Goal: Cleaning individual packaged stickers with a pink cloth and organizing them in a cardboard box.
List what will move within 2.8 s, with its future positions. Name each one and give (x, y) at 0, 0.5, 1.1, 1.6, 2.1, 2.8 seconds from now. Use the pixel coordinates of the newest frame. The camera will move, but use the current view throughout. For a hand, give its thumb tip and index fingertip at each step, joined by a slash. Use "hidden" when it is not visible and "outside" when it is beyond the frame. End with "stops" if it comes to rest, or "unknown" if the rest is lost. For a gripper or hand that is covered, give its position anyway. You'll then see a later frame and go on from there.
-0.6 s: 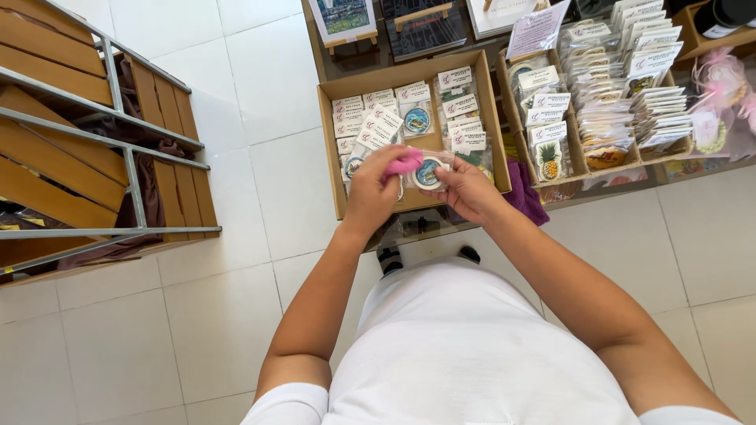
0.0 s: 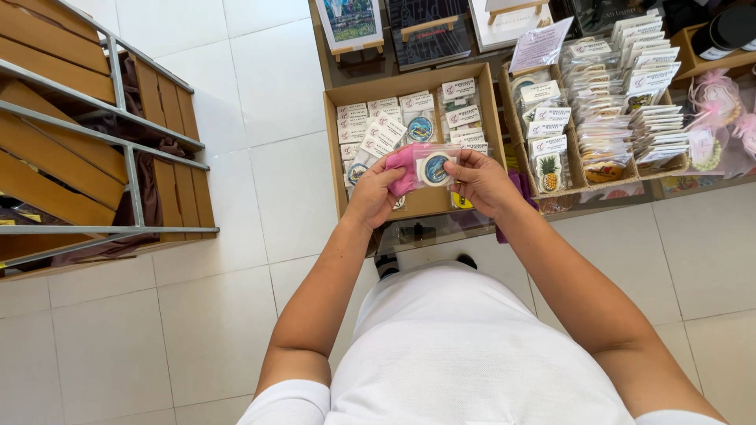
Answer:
pink cloth: (402, 169) (381, 143) (379, 147) (380, 149) (366, 155) (372, 152)
packaged round blue sticker: (435, 169) (453, 138) (440, 143) (433, 139) (431, 132) (431, 132)
packaged round sticker with white label: (364, 161) (364, 161) (364, 161) (364, 161) (364, 161) (393, 156)
left hand: (402, 168)/(409, 153) (374, 149)/(372, 128) (371, 151)/(371, 128) (374, 154)/(372, 130) (359, 160)/(356, 139) (369, 157)/(365, 135)
right hand: (449, 163)/(450, 157) (465, 136)/(470, 122) (456, 140)/(461, 120) (440, 158)/(433, 141) (397, 164)/(405, 154) (410, 152)/(405, 146)

